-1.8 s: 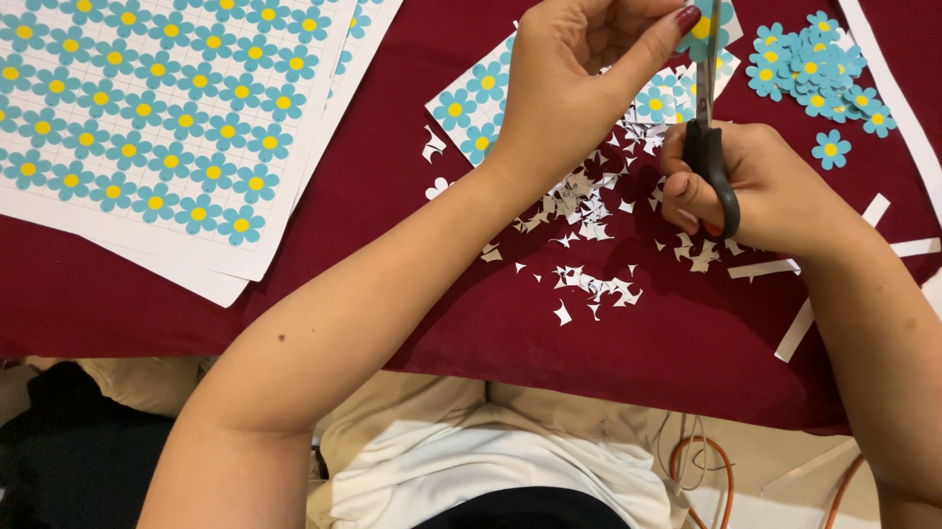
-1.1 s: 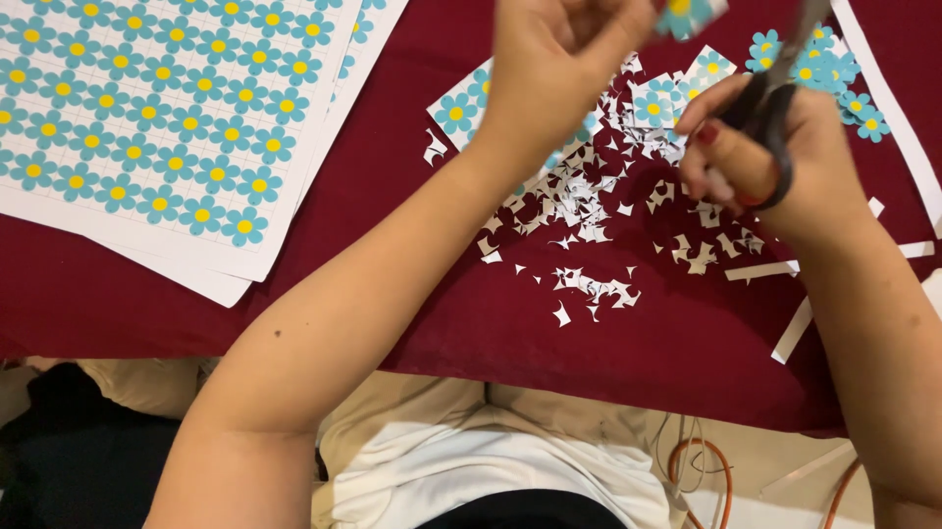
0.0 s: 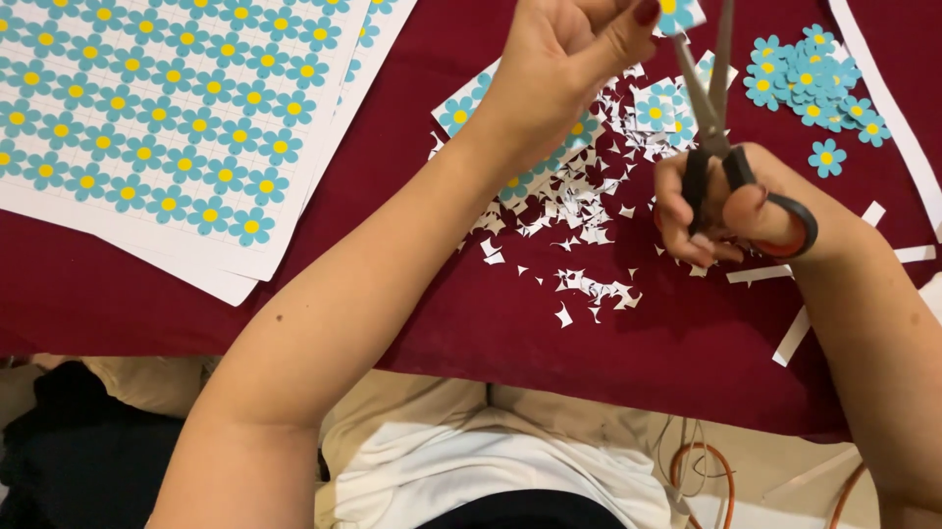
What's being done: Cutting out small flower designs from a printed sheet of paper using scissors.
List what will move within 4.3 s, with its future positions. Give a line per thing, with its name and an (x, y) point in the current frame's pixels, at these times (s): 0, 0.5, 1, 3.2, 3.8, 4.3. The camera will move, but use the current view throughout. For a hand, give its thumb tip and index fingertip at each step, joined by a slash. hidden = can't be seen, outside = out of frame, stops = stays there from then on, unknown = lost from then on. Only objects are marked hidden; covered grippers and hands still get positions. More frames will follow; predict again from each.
black and orange scissors: (714, 141) (707, 153) (702, 158) (754, 96) (832, 58) (712, 117)
small paper piece with one blue flower: (673, 9) (697, 73) (697, 79) (671, 5) (700, 83) (688, 45)
left hand: (659, 15)/outside (692, 80)/(722, 33) (695, 87)/(727, 51) (672, 31)/outside (704, 99)/(703, 53) (691, 61)/(681, 16)
right hand: (746, 193)/(689, 228) (727, 224)/(692, 235) (705, 233)/(688, 231) (678, 159)/(670, 164) (729, 88)/(733, 114) (677, 164)/(671, 187)

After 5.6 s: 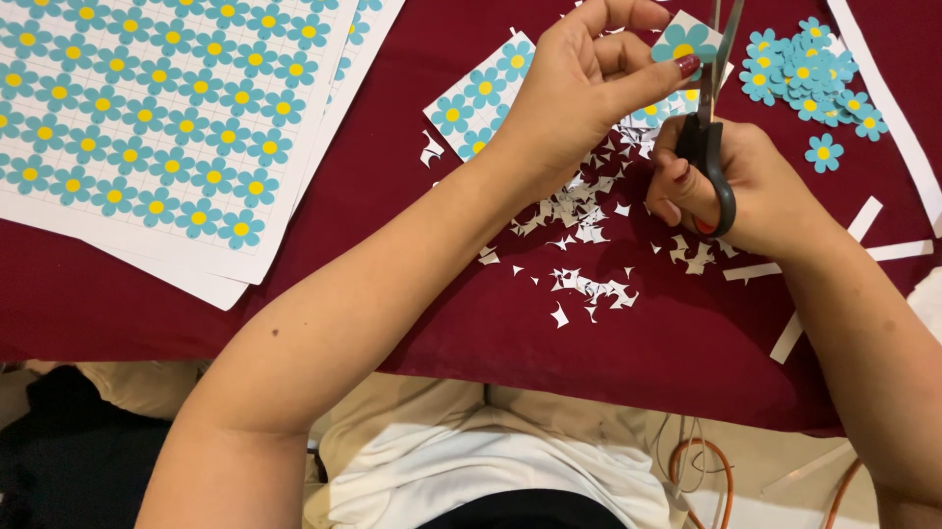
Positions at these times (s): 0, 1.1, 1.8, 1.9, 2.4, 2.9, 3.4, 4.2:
black and orange scissors: (705, 113) (703, 127) (702, 132) stops
left hand: (688, 66)/(668, 25) (671, 78)/outside (674, 79)/(642, 94) (674, 81)/(640, 97) (669, 80)/(640, 96) (669, 71)/(645, 89) (670, 60)/(649, 79) (666, 64)/(646, 83)
right hand: (654, 161)/(673, 188) (664, 184)/(694, 204) (672, 197)/(706, 216) (672, 197)/(707, 219) (668, 201)/(711, 219) (666, 197)/(709, 219) (667, 198)/(711, 219) (667, 205)/(712, 218)

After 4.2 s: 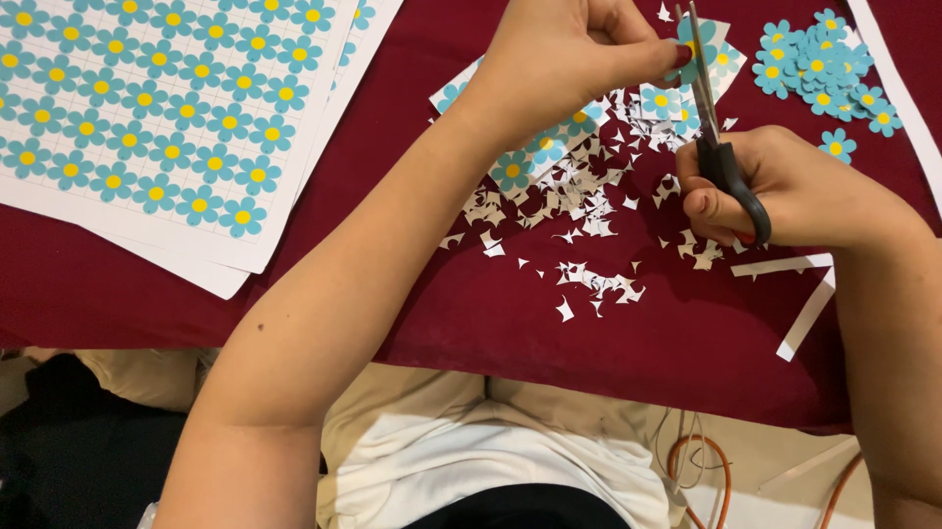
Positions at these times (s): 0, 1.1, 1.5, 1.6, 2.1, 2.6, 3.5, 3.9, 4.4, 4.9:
black and orange scissors: (711, 134) (716, 123) (825, 42) (851, 31) (843, 38) (791, 66) (709, 151) (706, 155) stops
small paper piece with one blue flower: (693, 46) outside (670, 0) (683, 35) (729, 77) (703, 20) (710, 70) (711, 80) stops
left hand: (682, 55)/(660, 75) outside (662, 6)/(644, 18) (674, 27)/(664, 18) (720, 101)/(740, 24) (694, 42)/(720, 9) (696, 82)/(714, 44) (696, 74)/(727, 57) (699, 77)/(726, 62) (700, 80)/(718, 66)
right hand: (678, 201)/(722, 215) (682, 198)/(689, 197) (724, 102)/(724, 109) (736, 77)/(735, 91) (738, 79)/(738, 98) (758, 97)/(708, 144) (701, 229)/(683, 225) (694, 234)/(690, 225) (694, 233)/(697, 225) (680, 233)/(701, 229)

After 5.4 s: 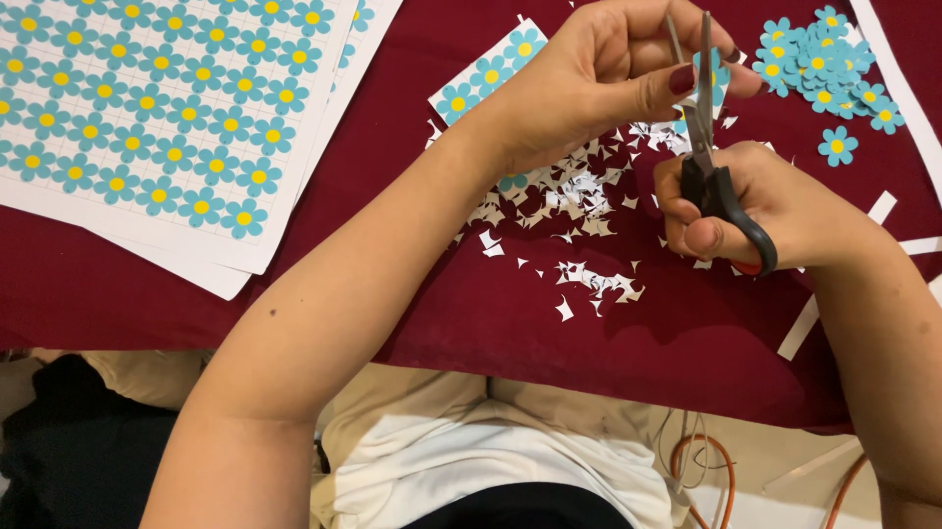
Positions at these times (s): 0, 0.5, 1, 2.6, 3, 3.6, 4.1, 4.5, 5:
black and orange scissors: (702, 159) (704, 157) (711, 152) (708, 150) (783, 75) (830, 46) (720, 108) stops
small paper piece with one blue flower: (706, 81) (711, 74) (712, 63) (701, 14) (683, 2) (704, 57) (699, 34) stops
left hand: (696, 83)/(721, 60) (697, 90)/(738, 40) (699, 84)/(737, 8) (687, 57)/outside (682, 22)/outside (700, 75)/(693, 41) (695, 50)/(678, 16) (700, 55)/(679, 26) (702, 49)/(674, 29)
right hand: (678, 230)/(702, 228) (682, 231)/(706, 230) (695, 231)/(706, 224) (687, 232)/(685, 227) (696, 137)/(696, 143) (733, 77)/(732, 111) (683, 156)/(687, 186) (681, 154)/(696, 186) (683, 147)/(690, 183)

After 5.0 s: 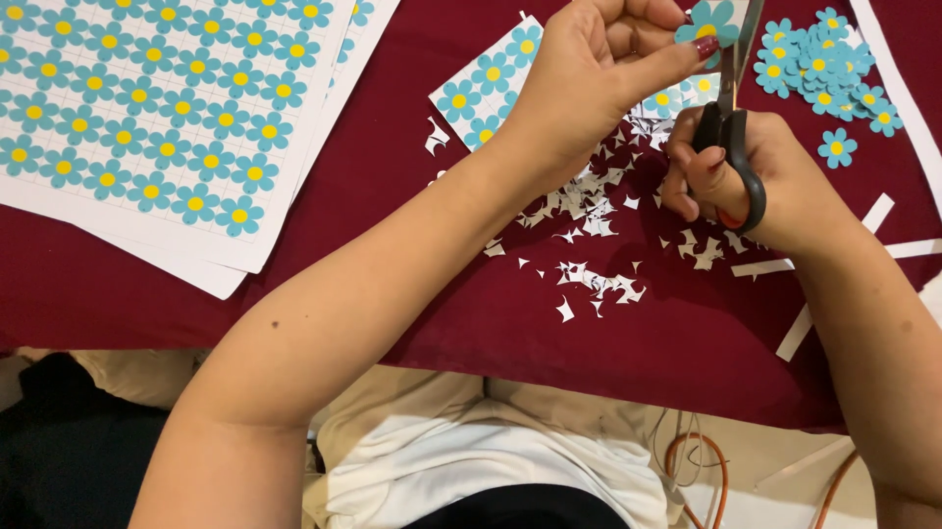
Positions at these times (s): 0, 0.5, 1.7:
right hand: (686, 144)/(691, 181) (683, 141)/(690, 177) (682, 154)/(715, 191)

